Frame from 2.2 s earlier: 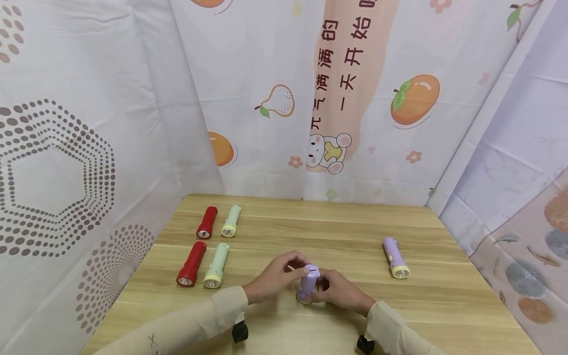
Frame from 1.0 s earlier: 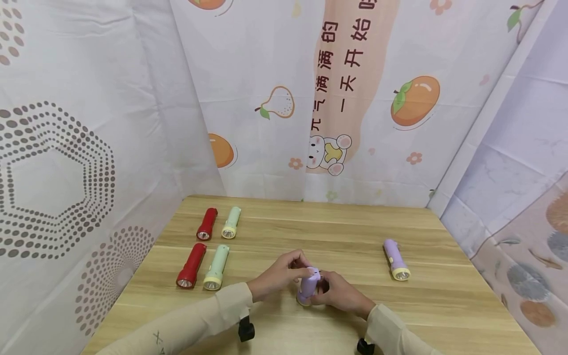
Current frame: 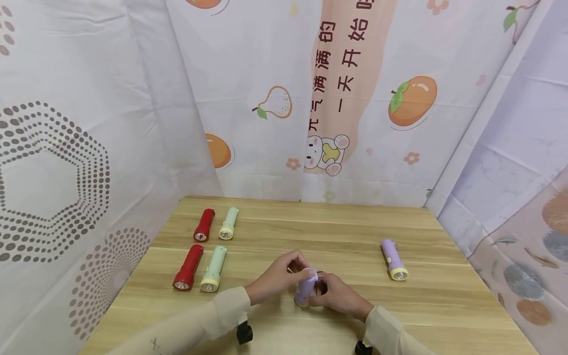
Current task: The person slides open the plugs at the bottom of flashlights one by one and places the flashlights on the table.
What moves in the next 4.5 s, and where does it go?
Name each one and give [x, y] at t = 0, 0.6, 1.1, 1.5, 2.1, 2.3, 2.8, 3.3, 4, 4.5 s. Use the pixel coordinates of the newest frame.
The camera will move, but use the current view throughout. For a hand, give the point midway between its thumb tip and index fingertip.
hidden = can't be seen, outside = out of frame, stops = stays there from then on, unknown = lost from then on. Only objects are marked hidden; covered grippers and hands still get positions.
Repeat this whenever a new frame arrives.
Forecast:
purple flashlight: [306, 287] [305, 286] [305, 284] [306, 277] [313, 272] [317, 267] [325, 263] [335, 261] [352, 260] [358, 258]
left hand: [309, 275] [308, 281] [308, 274] [306, 260] [310, 253] [314, 249] [321, 245] [333, 243] [348, 244] [354, 243]
right hand: [304, 299] [301, 300] [304, 300] [309, 298] [316, 293] [319, 289] [327, 285] [339, 281] [356, 280] [361, 276]

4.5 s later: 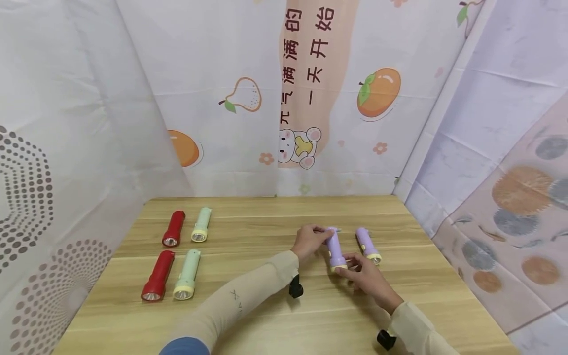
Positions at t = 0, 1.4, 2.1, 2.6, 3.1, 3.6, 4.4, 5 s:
left hand: [330, 234] [339, 236] [340, 238] [329, 239] [304, 258] [293, 283] [259, 270] [218, 248]
right hand: [339, 266] [348, 260] [349, 258] [353, 253] [338, 258] [313, 281] [288, 285] [253, 290]

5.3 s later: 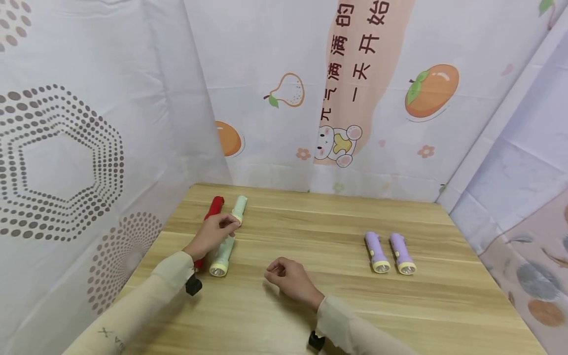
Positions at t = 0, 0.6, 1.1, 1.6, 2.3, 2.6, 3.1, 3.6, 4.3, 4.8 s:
pale green flashlight: [223, 255] [223, 255] [223, 255] [223, 255] [223, 254] [224, 253] [225, 250] [231, 251] [261, 254] [282, 256]
left hand: [235, 226] [218, 220] [218, 224] [223, 228] [226, 235] [225, 233] [223, 232] [230, 233] [260, 234] [280, 236]
right hand: [263, 277] [242, 276] [229, 278] [217, 273] [217, 276] [216, 274] [218, 272] [225, 273] [257, 275] [278, 278]

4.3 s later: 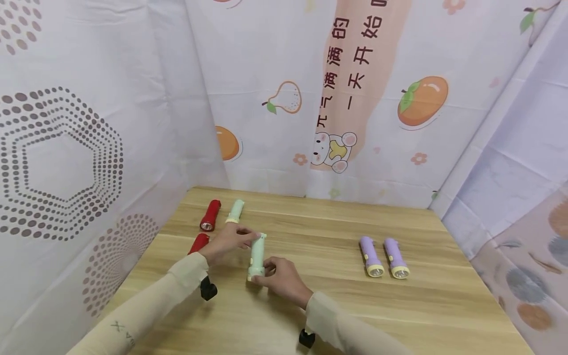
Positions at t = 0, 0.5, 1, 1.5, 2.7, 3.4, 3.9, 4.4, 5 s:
pale green flashlight: [257, 256] [277, 258] [291, 263] [294, 264] [298, 274] stops
left hand: [256, 237] [276, 239] [290, 243] [291, 245] [299, 267] [297, 262] stops
right hand: [253, 278] [273, 280] [287, 283] [291, 284] stops

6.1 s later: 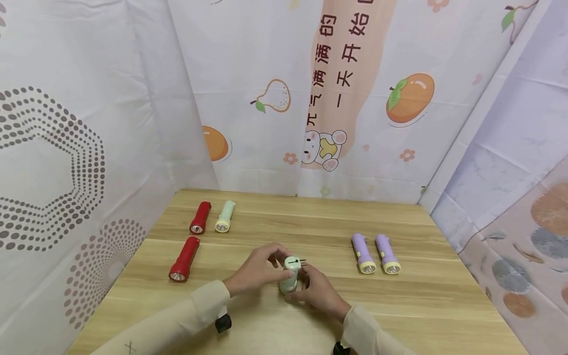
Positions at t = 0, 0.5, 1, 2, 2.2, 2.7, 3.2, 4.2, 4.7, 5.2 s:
pale green flashlight: [289, 275] [288, 271] [292, 262] [312, 257] [317, 254] [328, 253] [338, 252] [341, 253] stops
left hand: [291, 269] [288, 260] [291, 246] [310, 238] [315, 236] [327, 235] [338, 237] [338, 242] [338, 243] [329, 244]
right hand: [285, 287] [287, 288] [290, 284] [312, 277] [317, 274] [330, 273] [338, 271] [345, 266] [345, 265] [349, 261]

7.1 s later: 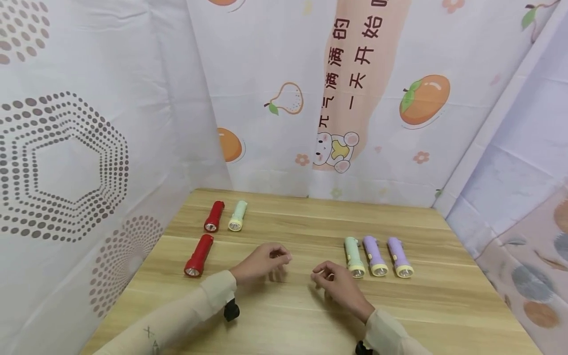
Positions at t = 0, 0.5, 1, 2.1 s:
left hand: [288, 261] [268, 240] [256, 224] [236, 205]
right hand: [311, 278] [293, 266] [275, 259] [249, 249]

